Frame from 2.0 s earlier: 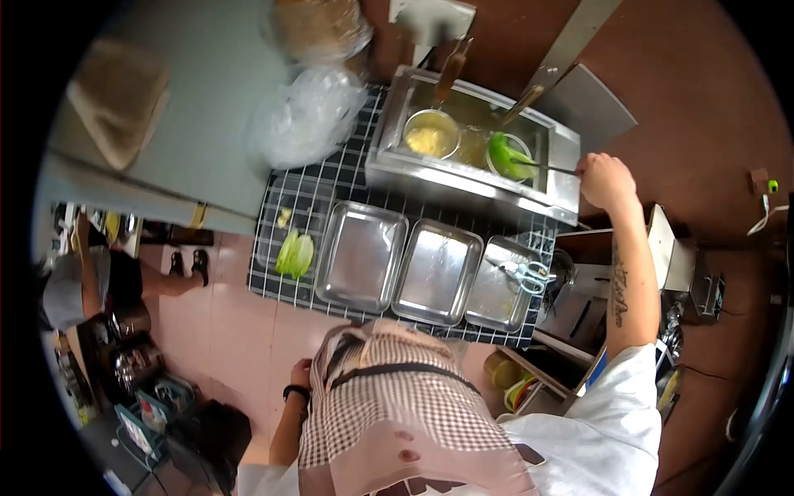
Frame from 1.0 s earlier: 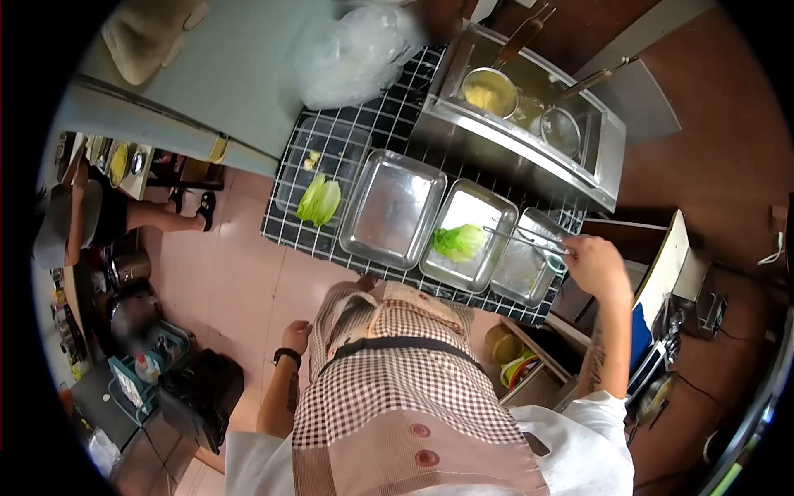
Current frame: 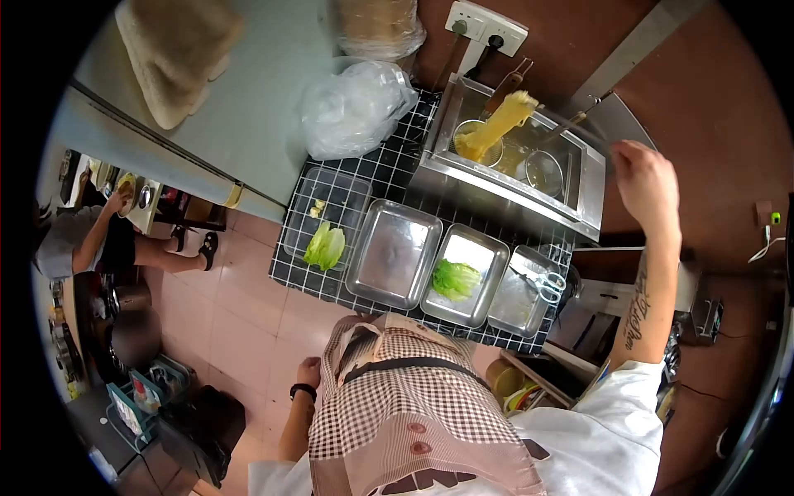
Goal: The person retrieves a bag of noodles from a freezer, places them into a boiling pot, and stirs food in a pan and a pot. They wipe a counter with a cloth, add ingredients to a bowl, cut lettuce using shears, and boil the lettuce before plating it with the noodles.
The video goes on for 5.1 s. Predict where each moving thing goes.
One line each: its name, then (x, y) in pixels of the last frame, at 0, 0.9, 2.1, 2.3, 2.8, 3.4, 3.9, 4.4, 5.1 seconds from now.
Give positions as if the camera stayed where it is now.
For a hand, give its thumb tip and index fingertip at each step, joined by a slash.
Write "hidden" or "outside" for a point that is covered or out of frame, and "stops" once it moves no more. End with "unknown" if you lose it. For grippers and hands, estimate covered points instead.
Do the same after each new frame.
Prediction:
metal tongs: (574, 128) (499, 148) (516, 141) (585, 112) (507, 148) (607, 102) (493, 157) (617, 96) (526, 302)
yellow noodles: (495, 126) (468, 144) (471, 144) (489, 113) (472, 147) (500, 110) (475, 148) (506, 104) (470, 149)
left hand: (319, 360)/(318, 358) (324, 377)/(322, 377) (327, 366)/(324, 365) (321, 344)/(318, 341) (323, 366)/(320, 365) (321, 343)/(318, 341) (326, 367)/(323, 366) (318, 339)/(315, 336) (300, 343)/(299, 341)
right hand: (620, 152)/(615, 149) (534, 152)/(532, 150) (555, 144)/(552, 143) (638, 135)/(632, 129) (537, 148)/(538, 151) (659, 130)/(652, 118) (516, 146)/(519, 150) (662, 119)/(655, 111) (534, 342)/(541, 337)

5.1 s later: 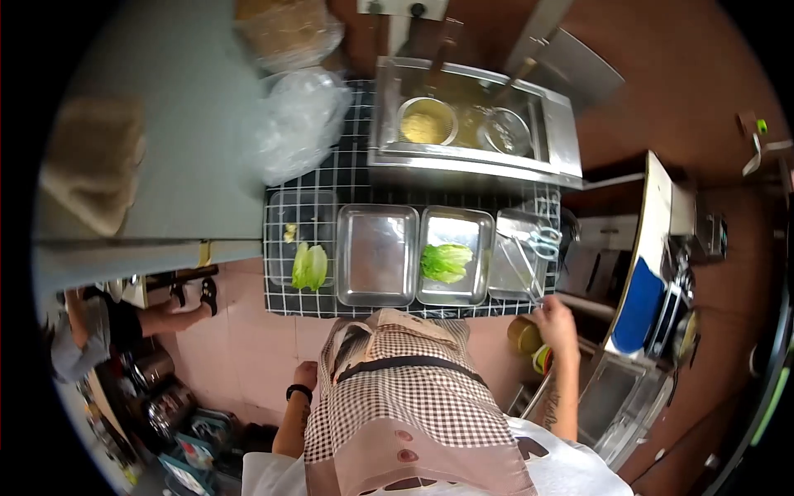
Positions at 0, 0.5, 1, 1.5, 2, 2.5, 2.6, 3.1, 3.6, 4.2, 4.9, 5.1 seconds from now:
blanched lettuce leaves: (444, 262) (444, 262) (444, 262) (446, 269) (400, 285) (347, 306) (351, 304) (360, 299) (367, 296) (354, 297) (378, 253) (374, 258)
rectangular steel tray: (454, 257) (454, 257) (454, 257) (456, 260) (413, 275) (360, 288) (363, 288) (376, 282) (379, 282) (366, 280) (395, 230) (390, 228)
yellow noodles: (422, 128) (422, 128) (422, 128) (460, 108) (567, 15) (485, 101) (476, 119) (483, 97) (525, 29) (478, 116) (421, 204) (433, 225)
wooden-handled strainer basket: (427, 123) (427, 123) (426, 121) (461, 105) (574, 15) (490, 108) (483, 120) (493, 105) (559, 35) (489, 118) (425, 211) (434, 230)
left hand: (316, 364)/(314, 362) (343, 324)/(339, 319) (433, 298)/(433, 309) (441, 309)/(431, 292) (388, 328)/(372, 303) (341, 361)/(324, 333) (342, 359)/(327, 333) (348, 356)/(336, 329) (352, 355)/(337, 326) (348, 360)/(328, 329) (374, 311)/(355, 278) (364, 309)/(347, 277)
right hand: (538, 309)/(544, 302) (514, 273)/(523, 270) (450, 74)/(458, 71) (523, 118)/(518, 121) (650, 136)/(637, 119) (519, 187)/(513, 184) (525, 175)/(519, 174) (537, 162)/(531, 161) (614, 146)/(606, 138) (521, 178)/(515, 174) (495, 303)/(494, 296) (512, 321)/(512, 314)

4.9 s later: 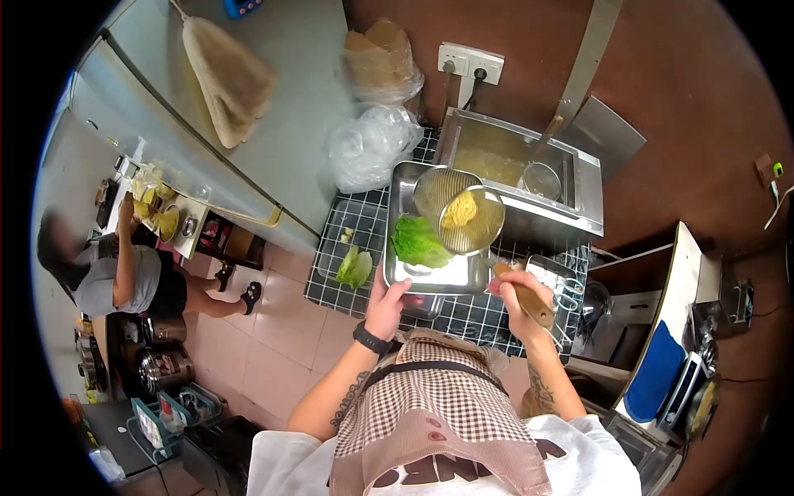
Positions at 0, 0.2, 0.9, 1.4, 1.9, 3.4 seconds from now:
blanched lettuce leaves: (419, 243) (416, 246) (419, 262) (439, 253) (450, 256) (476, 295)
rectangular steel tray: (437, 229) (433, 226) (437, 254) (465, 248) (475, 247) (483, 285)
yellow noodles: (460, 210) (466, 224) (484, 244) (516, 220) (520, 212) (490, 264)
wooden-handled strainer basket: (462, 212) (466, 225) (493, 180) (533, 108) (603, 77) (496, 143)
left hand: (404, 281)/(396, 257) (397, 276)/(390, 254) (335, 249)/(364, 239) (338, 231)/(374, 224) (359, 239)/(388, 226) (456, 334)/(448, 324)
right hand: (504, 285)/(504, 279) (516, 299)/(516, 291) (564, 270)/(562, 274) (597, 239)/(594, 249) (657, 218)/(675, 217) (576, 107)/(577, 111)

